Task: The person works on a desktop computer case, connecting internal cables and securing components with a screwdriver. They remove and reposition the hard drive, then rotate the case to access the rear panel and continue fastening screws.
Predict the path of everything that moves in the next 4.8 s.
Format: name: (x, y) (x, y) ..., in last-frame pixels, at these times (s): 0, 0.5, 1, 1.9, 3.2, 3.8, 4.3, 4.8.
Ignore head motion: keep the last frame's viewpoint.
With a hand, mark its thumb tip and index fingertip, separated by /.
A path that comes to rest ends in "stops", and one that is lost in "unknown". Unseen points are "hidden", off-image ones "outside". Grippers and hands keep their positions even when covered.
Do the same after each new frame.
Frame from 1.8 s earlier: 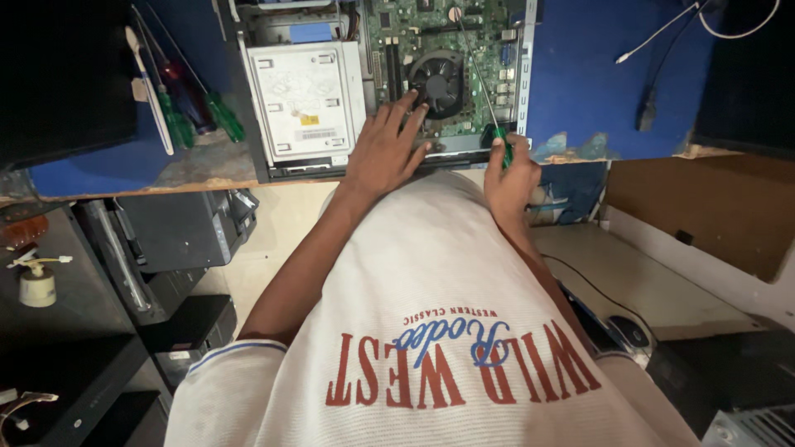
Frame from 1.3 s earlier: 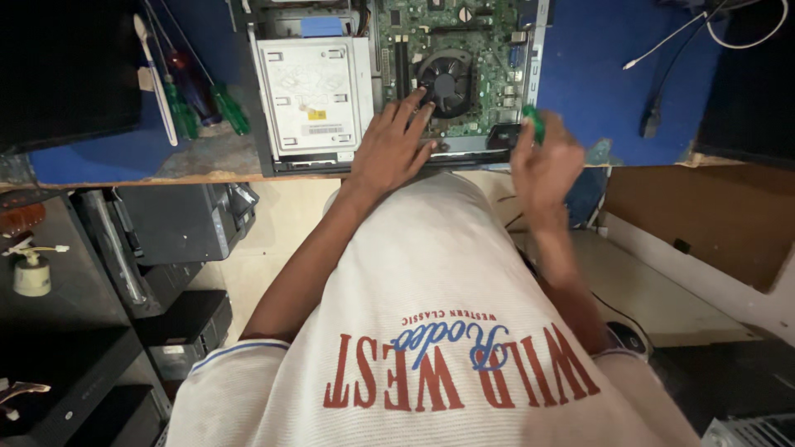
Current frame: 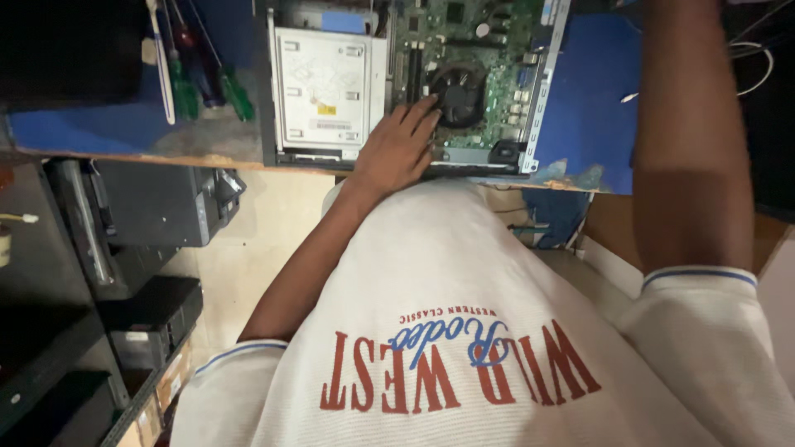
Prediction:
green-handled screwdriver: (174, 60) (174, 60) (174, 60) (147, 99) (149, 85) stops
left hand: (428, 150)/(433, 113) (448, 55)/(444, 36) (461, 90)/(468, 90) (166, 117)/(164, 131) (335, 95)/(311, 60) (334, 85)/(311, 50) (332, 79)/(307, 47) (332, 78)/(307, 46)

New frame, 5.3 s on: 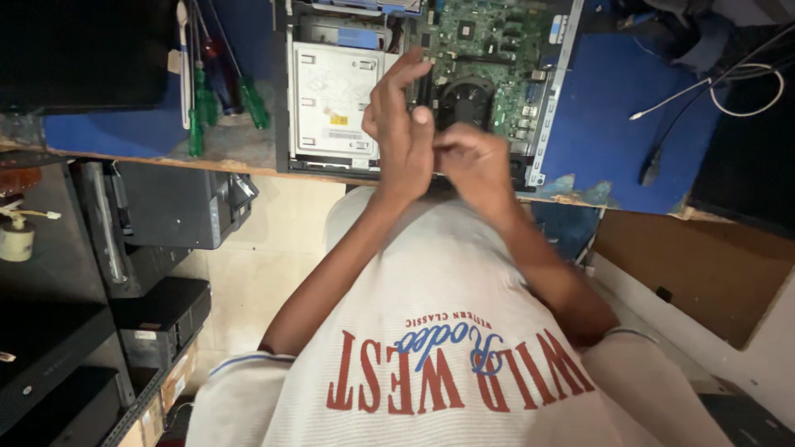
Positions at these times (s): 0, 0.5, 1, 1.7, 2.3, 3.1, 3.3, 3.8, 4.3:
silver coin cell battery: hidden hidden hidden (406, 171) (421, 150) (262, 42) outside hidden hidden
left hand: (420, 105)/(416, 70) (385, 92)/(376, 64) (373, 97)/(376, 66) (365, 109)/(379, 80) (417, 149)/(415, 144) (260, 52)/(256, 48) outside outside (309, 72)/(269, 46)
right hand: (433, 155)/(432, 145) (546, 373)/(517, 362) (478, 285)/(484, 273) (406, 181)/(403, 172) (426, 154)/(426, 143) (509, 119)/(554, 90) (510, 117)/(554, 88) (511, 116)/(554, 85) (524, 109)/(587, 81)

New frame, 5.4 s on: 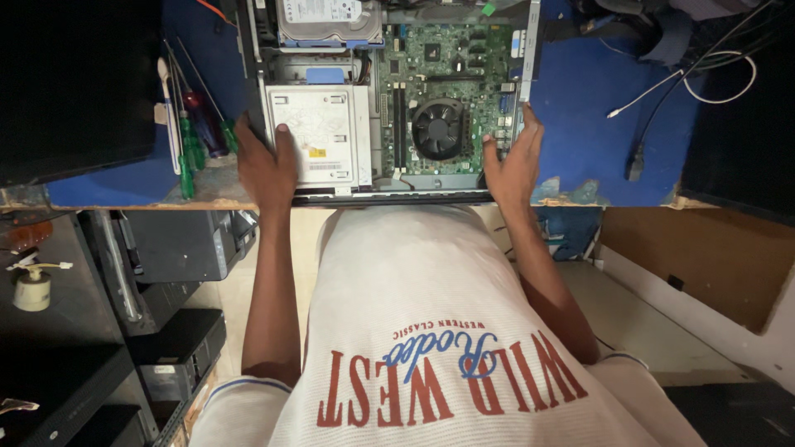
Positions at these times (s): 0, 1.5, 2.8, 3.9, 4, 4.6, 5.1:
hard drive in blue caddy: (328, 15) (328, 15) (343, 1) (337, 3) (332, 3) (330, 13) (335, 29)
left hand: (282, 127)/(244, 110) (312, 41)/outside outside outside outside outside (264, 32)/(281, 45)
right hand: (490, 138)/(527, 105) (487, 135)/(524, 99) outside/(376, 8) outside outside/(358, 1) outside/(354, 15) (376, 21)/(370, 38)

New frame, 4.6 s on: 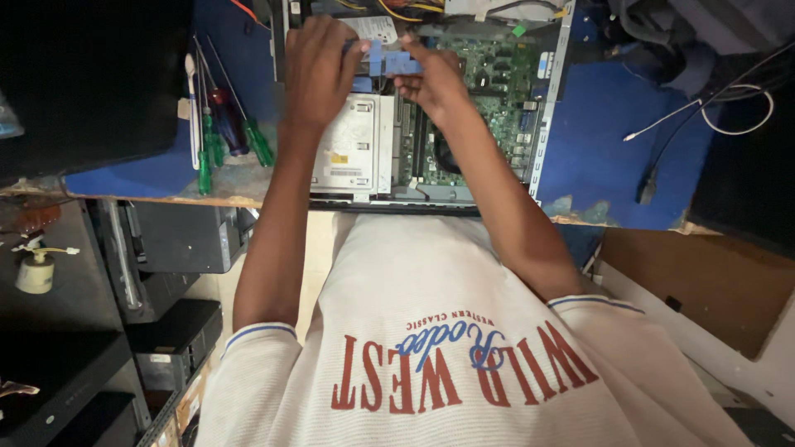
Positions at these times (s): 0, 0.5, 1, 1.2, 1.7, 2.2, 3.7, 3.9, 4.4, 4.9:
open desktop computer case: (416, 107) (416, 107) (416, 107) (416, 107) (416, 107) (416, 107) (431, 92) (416, 92) stops
hard drive in blue caddy: (370, 42) (371, 59) (370, 101) (314, 78) hidden hidden hidden hidden hidden hidden
left hand: (366, 45)/(350, 45) (326, 69)/(336, 78) (349, 136)/(336, 111) (298, 119)/(265, 82) outside outside (347, 94)/(331, 65) (338, 92)/(321, 62) (326, 92)/(310, 62) (327, 89)/(308, 61)
right hand: (406, 37)/(400, 55) (420, 63)/(412, 75) (426, 100)/(416, 99) (433, 94)/(430, 86) (410, 121)/(421, 104) (413, 121)/(426, 107) (540, 98)/(557, 88) (534, 101)/(542, 98) (527, 101)/(536, 96) (527, 100)/(536, 97)

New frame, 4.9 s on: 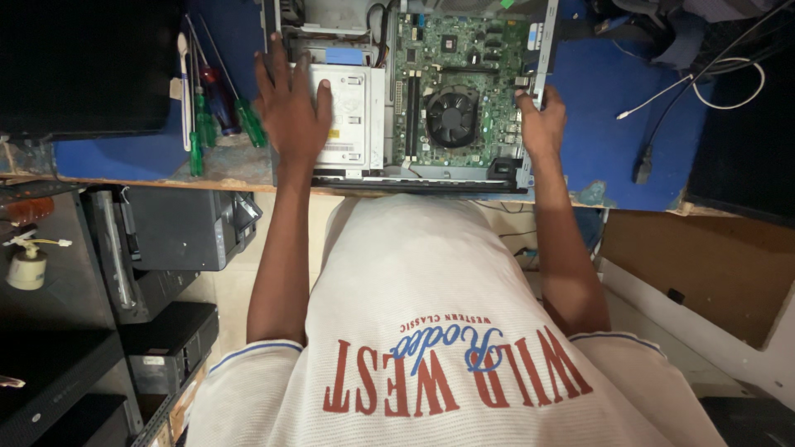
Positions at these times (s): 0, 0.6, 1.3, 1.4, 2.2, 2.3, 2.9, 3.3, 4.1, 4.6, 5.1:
open desktop computer case: (409, 82) (409, 82) (409, 82) (409, 82) (412, 85) (412, 87) (413, 62) stops
left hand: (323, 82)/(305, 54) (322, 82)/(305, 53) (272, 96)/(254, 43) (264, 91)/(242, 46) (265, 96)/(264, 62) (266, 98)/(265, 63) (267, 100)/(268, 66) (267, 102)/(268, 69) (267, 99)/(268, 68) (222, 102)/(218, 104) (237, 103)/(216, 106)

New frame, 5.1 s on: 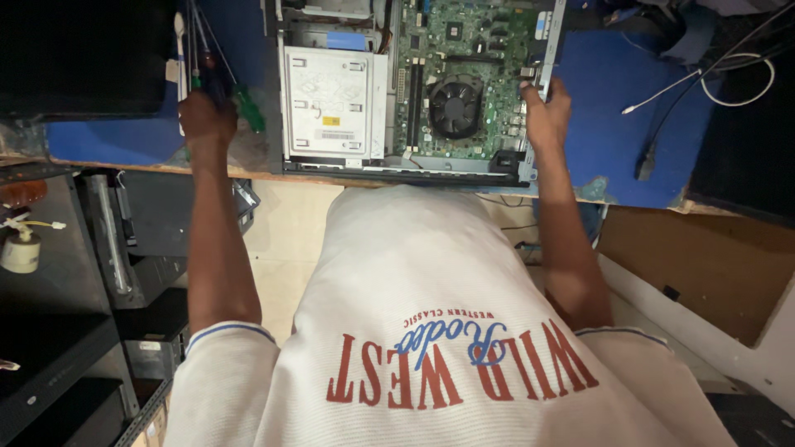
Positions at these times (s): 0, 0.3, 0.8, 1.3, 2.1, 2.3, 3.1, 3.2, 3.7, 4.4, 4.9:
open desktop computer case: (412, 68) (412, 68) (412, 68) (412, 68) (412, 68) (412, 68) (412, 68) (412, 68) (412, 68) (412, 68) (395, 15)
blue and red screwdriver: (207, 62) (207, 70) (210, 171) (206, 185) (390, 151) (433, 133) (390, 125) (391, 118) (397, 102) (555, 85) (616, 110)
left hand: (233, 93)/(212, 95) (234, 109)/(228, 102) (251, 188)/(226, 172) (254, 199)/(249, 194) (432, 175)/(422, 147) (461, 176)/(441, 140) (203, 93)/(194, 88) (203, 91)/(190, 88) (200, 77)/(176, 74) (460, 31)/(462, 19) (544, 50)/(527, 35)
right hand: (525, 83)/(534, 79) (523, 83)/(531, 79) (526, 78)/(532, 73) (532, 69)/(540, 63) (443, 126)/(417, 126) (458, 140)/(430, 135) (404, 155)/(398, 146) (403, 150)/(398, 146) (407, 134)/(403, 132) (555, 116)/(523, 111) (608, 140)/(573, 130)

